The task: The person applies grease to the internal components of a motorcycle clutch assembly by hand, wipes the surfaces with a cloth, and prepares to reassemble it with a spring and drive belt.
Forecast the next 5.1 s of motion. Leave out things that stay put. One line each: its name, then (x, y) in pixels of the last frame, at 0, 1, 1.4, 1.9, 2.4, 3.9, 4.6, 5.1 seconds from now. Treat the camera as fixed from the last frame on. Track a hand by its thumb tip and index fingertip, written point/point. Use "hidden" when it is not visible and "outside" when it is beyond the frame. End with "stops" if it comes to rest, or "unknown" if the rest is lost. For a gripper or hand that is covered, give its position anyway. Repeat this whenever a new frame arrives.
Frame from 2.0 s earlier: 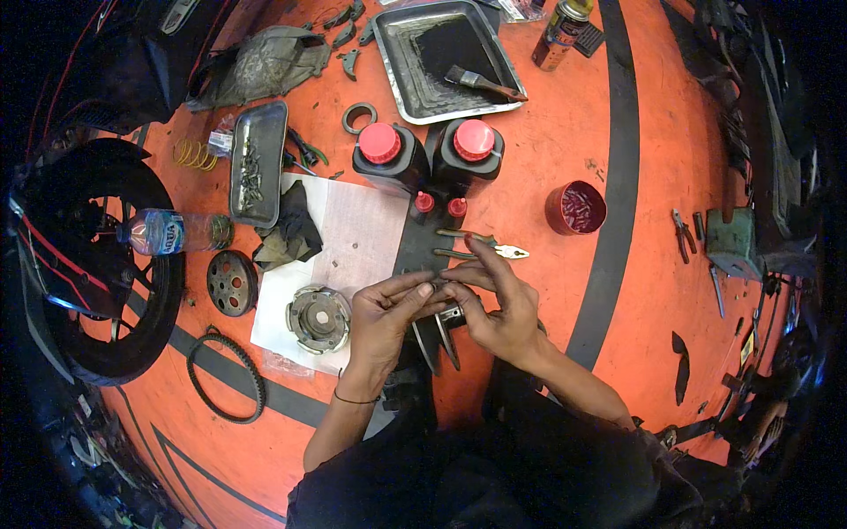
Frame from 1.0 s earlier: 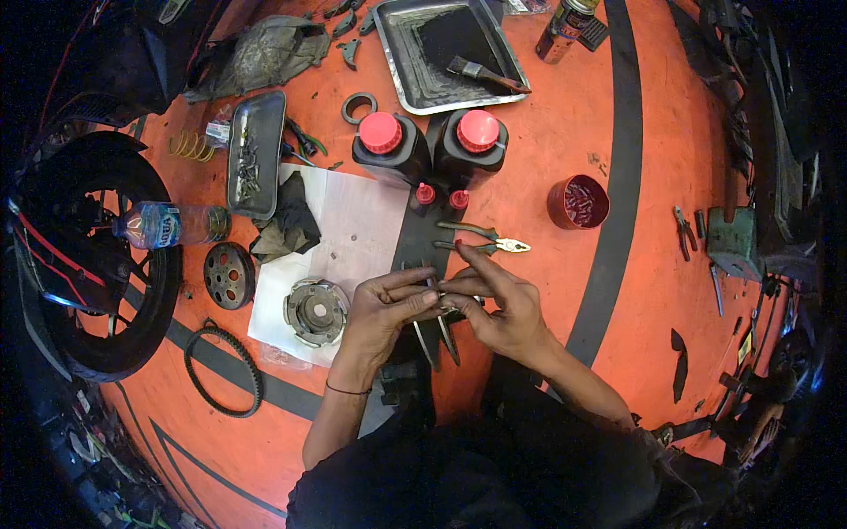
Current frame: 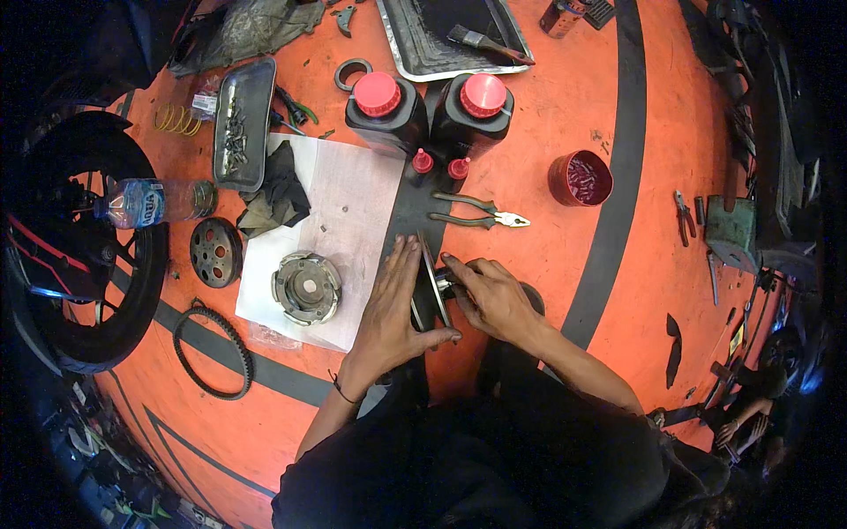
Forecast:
right hand: (464, 294)/(448, 253) (462, 291)/(459, 241) (459, 283)/(490, 207) (455, 286)/(483, 202) (599, 213)/(590, 166) (612, 200)/(610, 169) (607, 241)/(604, 205) (605, 219)/(605, 188)

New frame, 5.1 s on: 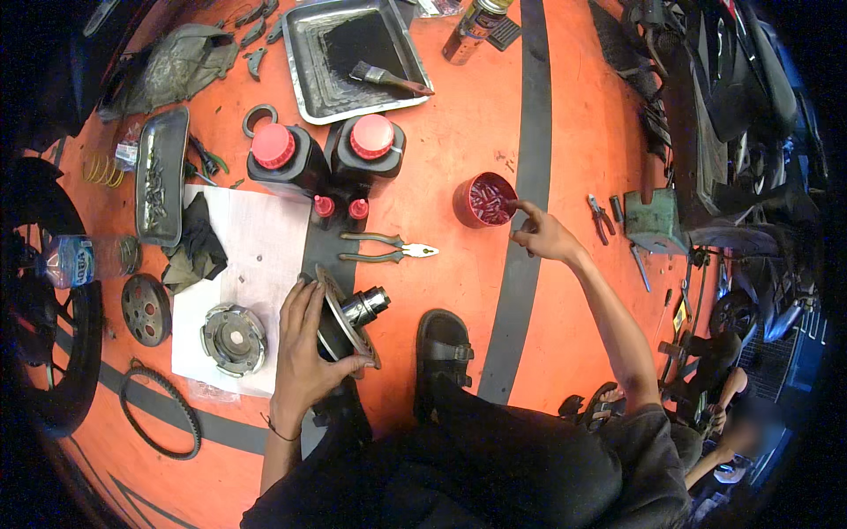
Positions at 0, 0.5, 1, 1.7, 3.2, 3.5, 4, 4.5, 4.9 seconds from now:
left hand: (367, 365)/(319, 286) (368, 365)/(320, 286) (369, 365)/(320, 286) (371, 362)/(322, 283) (361, 348)/(314, 263) stops
right hand: (516, 236)/(514, 207) (510, 244)/(509, 215) (502, 273)/(503, 227) (535, 243)/(524, 218) (377, 335)/(359, 289) (381, 334)/(367, 298) (390, 320)/(362, 301) (392, 320)/(355, 289) (389, 329)/(356, 302)

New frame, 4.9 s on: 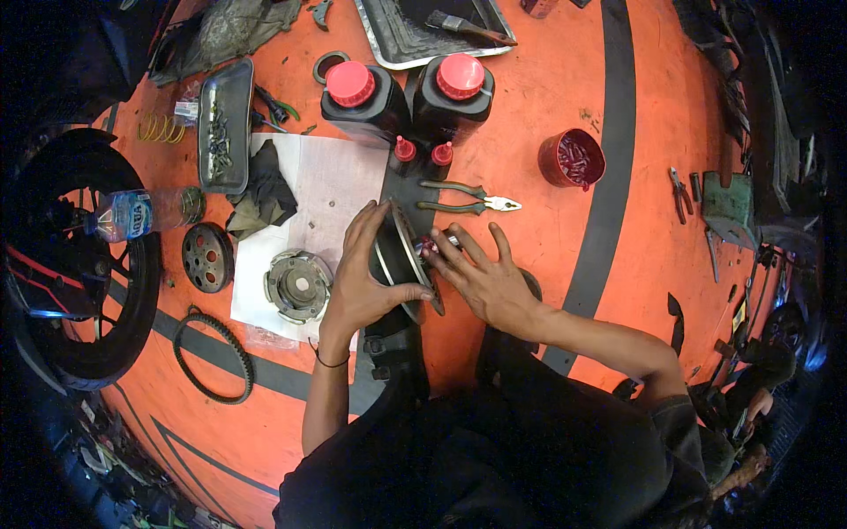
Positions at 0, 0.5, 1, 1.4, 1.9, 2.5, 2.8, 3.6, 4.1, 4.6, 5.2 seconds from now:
metal driven pulley assembly with hub: (406, 257) (409, 256) (406, 256) (407, 255) (406, 255) (403, 255) (405, 255) (410, 254) (428, 293) (431, 303) (433, 267)
left hand: (429, 301)/(384, 204) (427, 300)/(384, 202) (428, 303)/(383, 204) (428, 301)/(383, 203) (429, 300)/(384, 202) (428, 300)/(382, 204) (428, 300)/(383, 203) (427, 299)/(382, 204) (395, 276)/(385, 268) (420, 283)/(414, 276) (403, 300)/(403, 266)
right hand: (463, 284)/(431, 253) (465, 256)/(426, 227) (463, 267)/(425, 245) (457, 283)/(425, 249) (476, 291)/(430, 268) (465, 273)/(432, 240) (457, 280)/(430, 249) (468, 295)/(434, 271) (451, 268)/(445, 227) (438, 272)/(452, 232) (472, 262)/(480, 220)

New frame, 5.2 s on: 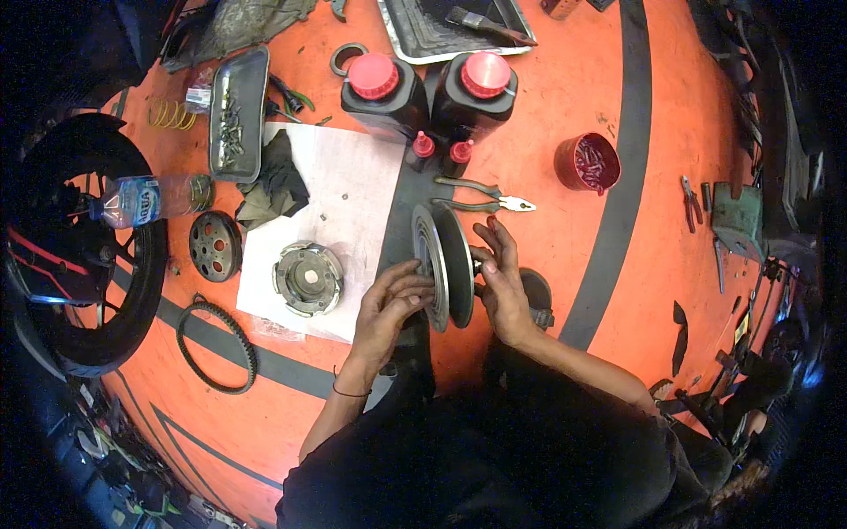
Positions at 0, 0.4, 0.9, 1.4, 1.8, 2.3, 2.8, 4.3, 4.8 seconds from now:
metal driven pulley assembly with hub: (446, 266) (449, 267) (432, 282) (418, 294) (407, 301) (414, 302) (421, 305) (421, 310) (427, 309)
left hand: (414, 298)/(415, 264) (409, 290)/(411, 279) (327, 219)/(323, 216) (336, 204)/(334, 195) (340, 202)/(341, 195) (345, 201)/(344, 194) (414, 242)/(410, 230) (453, 345)/(379, 263) (457, 345)/(388, 262)
right hand: (486, 262)/(495, 220) (508, 256)/(510, 214) (478, 289)/(494, 222) (442, 321)/(463, 242) (428, 332)/(447, 254) (447, 297)/(457, 241) (422, 267)/(438, 195) (454, 300)/(425, 259) (463, 306)/(431, 262)

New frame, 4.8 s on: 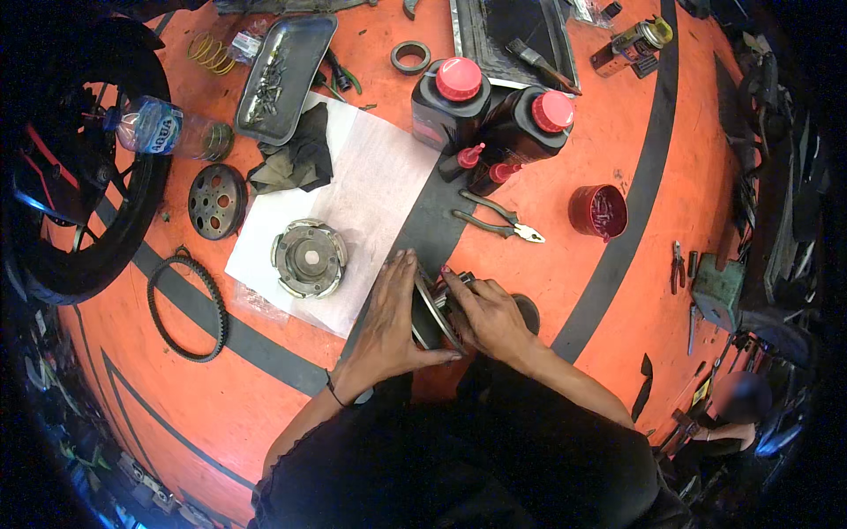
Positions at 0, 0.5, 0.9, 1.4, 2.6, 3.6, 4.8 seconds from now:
metal driven pulley assembly with hub: (435, 311) (440, 308) (435, 300) (435, 299) (433, 299) (429, 299) (416, 283)
left hand: (453, 352)/(409, 257) (451, 353)/(414, 254) (439, 345)/(408, 243) (441, 347)/(405, 244) (437, 345)/(399, 244) (433, 341)/(406, 257) (426, 334)/(417, 237)
right hand: (463, 316)/(447, 267) (459, 299)/(492, 230) (621, 256)/(611, 249) (618, 251)/(604, 242) (591, 273)/(605, 240) (606, 245)/(598, 232) (454, 306)/(444, 263)

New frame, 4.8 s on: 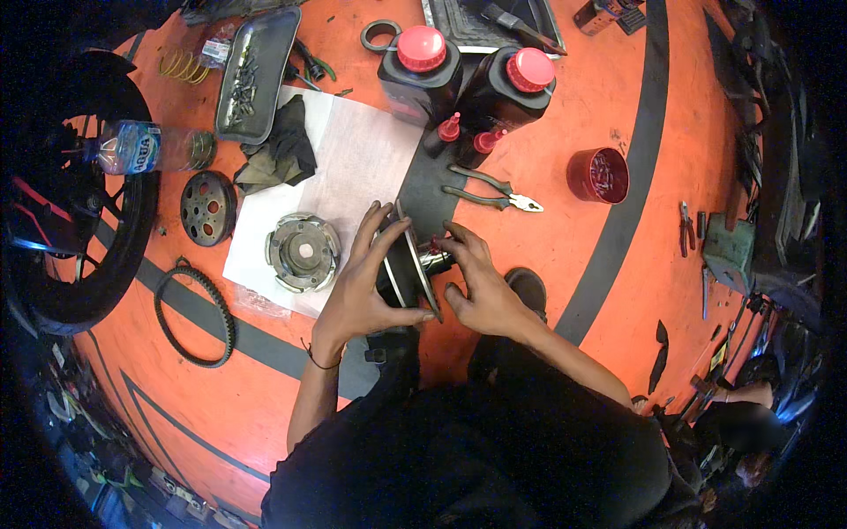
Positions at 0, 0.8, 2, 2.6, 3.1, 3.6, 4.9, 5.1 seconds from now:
right hand: (454, 286)/(439, 242) (447, 297)/(434, 257) (455, 289)/(427, 254) (458, 291)/(432, 246) (476, 289)/(438, 255) (458, 279)/(418, 251) (463, 271)/(445, 248) (468, 272)/(451, 251)

